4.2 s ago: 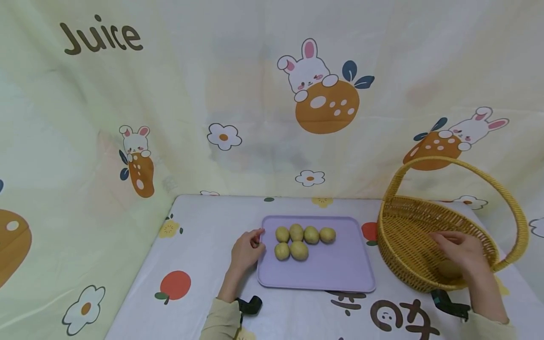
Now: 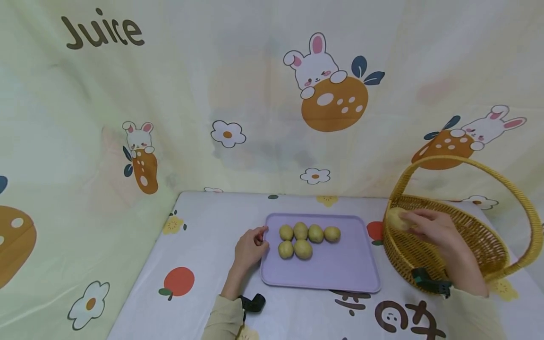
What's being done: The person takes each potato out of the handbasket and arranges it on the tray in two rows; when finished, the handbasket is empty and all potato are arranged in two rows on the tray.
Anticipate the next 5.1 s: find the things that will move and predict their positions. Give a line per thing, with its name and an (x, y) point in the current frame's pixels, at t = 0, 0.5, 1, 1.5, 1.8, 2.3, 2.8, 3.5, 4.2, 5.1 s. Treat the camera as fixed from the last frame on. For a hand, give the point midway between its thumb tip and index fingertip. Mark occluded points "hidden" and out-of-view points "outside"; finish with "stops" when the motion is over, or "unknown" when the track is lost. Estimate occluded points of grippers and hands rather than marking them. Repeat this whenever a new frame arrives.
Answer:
large yellow potato: (397, 219) (372, 221) (352, 227) (340, 237) (335, 242) (330, 244) (327, 248) (323, 251) stops
right hand: (404, 214) (381, 215) (362, 222) (350, 231) (345, 234) (340, 238) (337, 241) (335, 244) stops

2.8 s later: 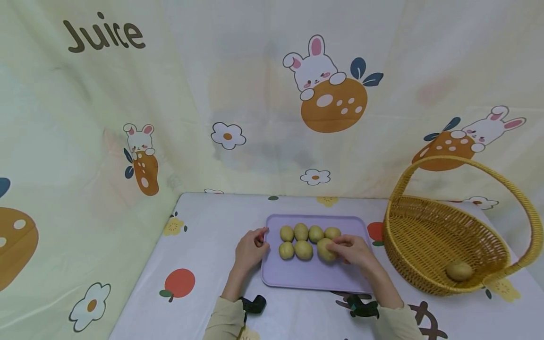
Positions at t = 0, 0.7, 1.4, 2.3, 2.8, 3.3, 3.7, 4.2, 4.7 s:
right hand: (337, 243) (335, 245) (335, 248) (335, 250) (335, 249) (339, 246) (351, 239) (378, 229) (411, 230)

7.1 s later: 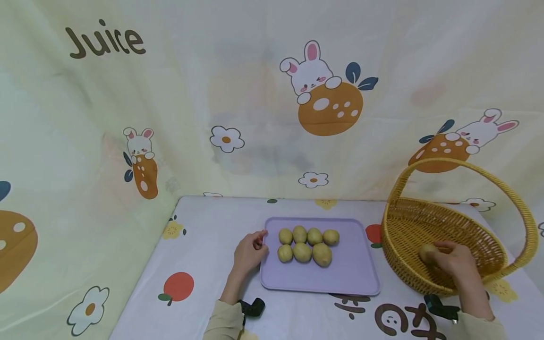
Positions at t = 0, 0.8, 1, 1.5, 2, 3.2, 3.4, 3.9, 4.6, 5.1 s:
small yellow potato: (429, 253) (418, 249) (414, 246) (405, 239) (398, 234) (356, 239) (352, 243) (350, 249) (341, 255) (340, 254)
right hand: (436, 245) (428, 240) (424, 239) (416, 233) (408, 228) (365, 233) (362, 238) (359, 243) (351, 249) (351, 248)

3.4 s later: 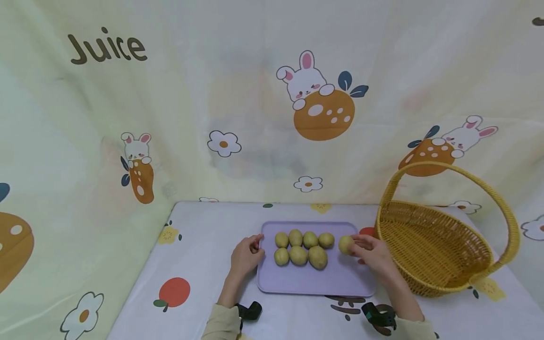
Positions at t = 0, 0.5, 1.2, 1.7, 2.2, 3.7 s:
small yellow potato: (347, 245) (345, 250) (336, 257) stops
right hand: (356, 240) (354, 245) (345, 250) (345, 250) (345, 248) (350, 249)

